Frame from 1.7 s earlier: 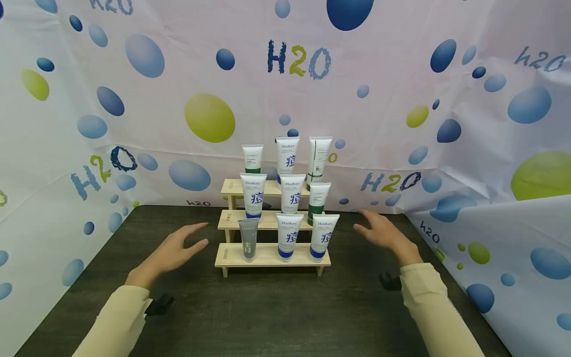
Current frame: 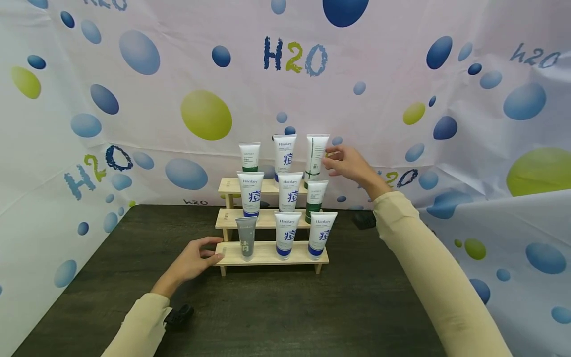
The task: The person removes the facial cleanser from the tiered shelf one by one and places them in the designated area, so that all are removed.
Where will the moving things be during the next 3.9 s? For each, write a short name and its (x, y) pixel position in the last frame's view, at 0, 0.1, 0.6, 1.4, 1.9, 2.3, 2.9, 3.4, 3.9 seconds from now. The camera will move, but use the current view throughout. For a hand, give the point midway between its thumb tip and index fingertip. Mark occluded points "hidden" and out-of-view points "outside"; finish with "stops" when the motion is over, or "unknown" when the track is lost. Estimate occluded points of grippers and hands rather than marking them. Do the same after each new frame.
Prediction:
white cleanser tube with green lines and green cap: (315, 160) (315, 160) (314, 159) (317, 159) (329, 156) (345, 160) (352, 177) (350, 194) (350, 208)
right hand: (323, 155) (323, 154) (317, 156) (318, 155) (330, 152) (346, 152) (353, 169) (350, 186) (350, 200)

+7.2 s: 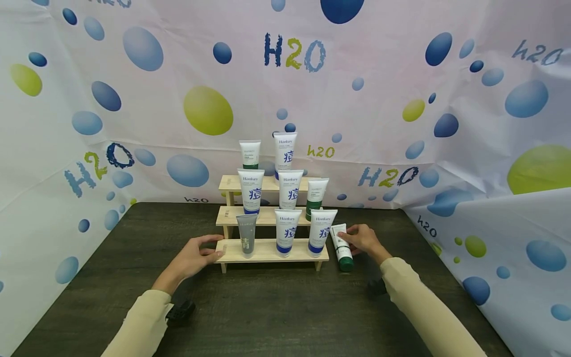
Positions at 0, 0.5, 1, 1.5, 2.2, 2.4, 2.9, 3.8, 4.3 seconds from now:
right hand: (343, 235) (344, 235) (346, 235) (352, 223) (346, 202) (344, 192) (335, 172) (302, 152) (294, 147)

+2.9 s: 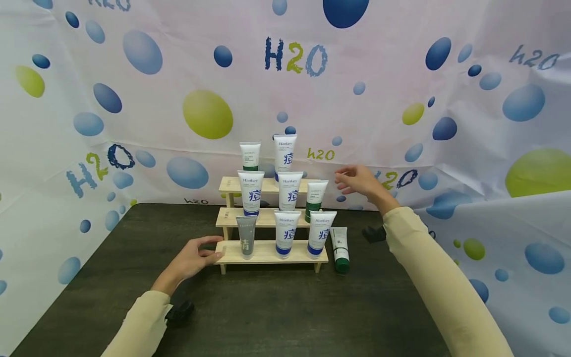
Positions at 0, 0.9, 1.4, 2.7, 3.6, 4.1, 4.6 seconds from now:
white and blue cleanser tube: (284, 158) (284, 158) (284, 158) (287, 158) (308, 140) (334, 132) (353, 144)
right hand: (334, 174) (302, 154) (294, 149) (289, 151) (314, 131) (340, 120) (360, 129)

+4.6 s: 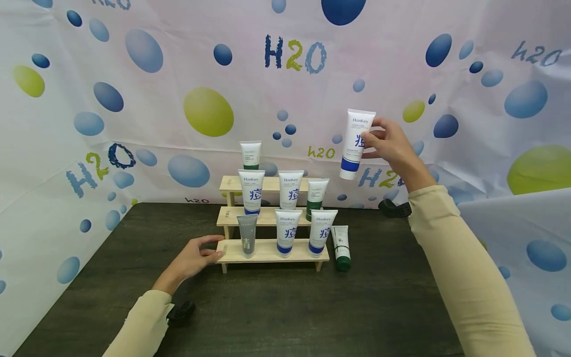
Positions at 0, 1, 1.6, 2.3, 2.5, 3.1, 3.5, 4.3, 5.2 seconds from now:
white and blue cleanser tube: (355, 144) (362, 188) (366, 206) (366, 225) (366, 231) (365, 237) (364, 239) (363, 247) (363, 248)
right hand: (362, 128) (367, 173) (370, 192) (369, 212) (368, 217) (370, 225) (370, 226) (370, 233) (370, 235)

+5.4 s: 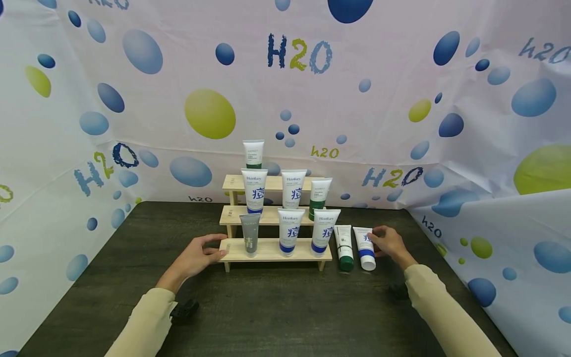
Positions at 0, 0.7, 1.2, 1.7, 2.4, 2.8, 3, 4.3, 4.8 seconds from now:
right hand: (372, 234) (369, 234) (370, 235) (365, 235) (370, 223) (361, 190) (352, 173) (269, 146) (257, 148)

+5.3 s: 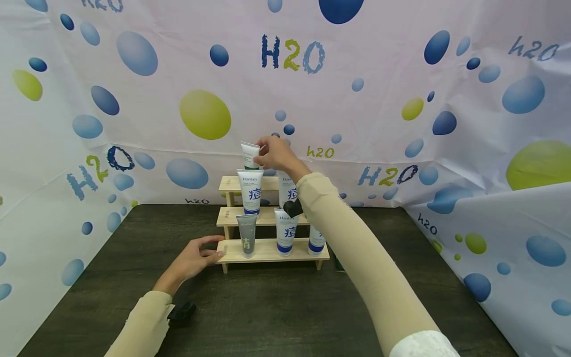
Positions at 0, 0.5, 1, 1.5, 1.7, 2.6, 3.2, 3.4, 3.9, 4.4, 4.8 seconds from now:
half white, half green cleanser tube: (252, 161) (256, 159) (265, 143) (278, 132) (285, 132) (317, 146) (336, 160) (340, 164) (355, 179) (363, 197) (370, 207)
right hand: (253, 155) (258, 147) (268, 127) (282, 117) (290, 116) (321, 131) (339, 145) (346, 149) (359, 165) (366, 185) (373, 195)

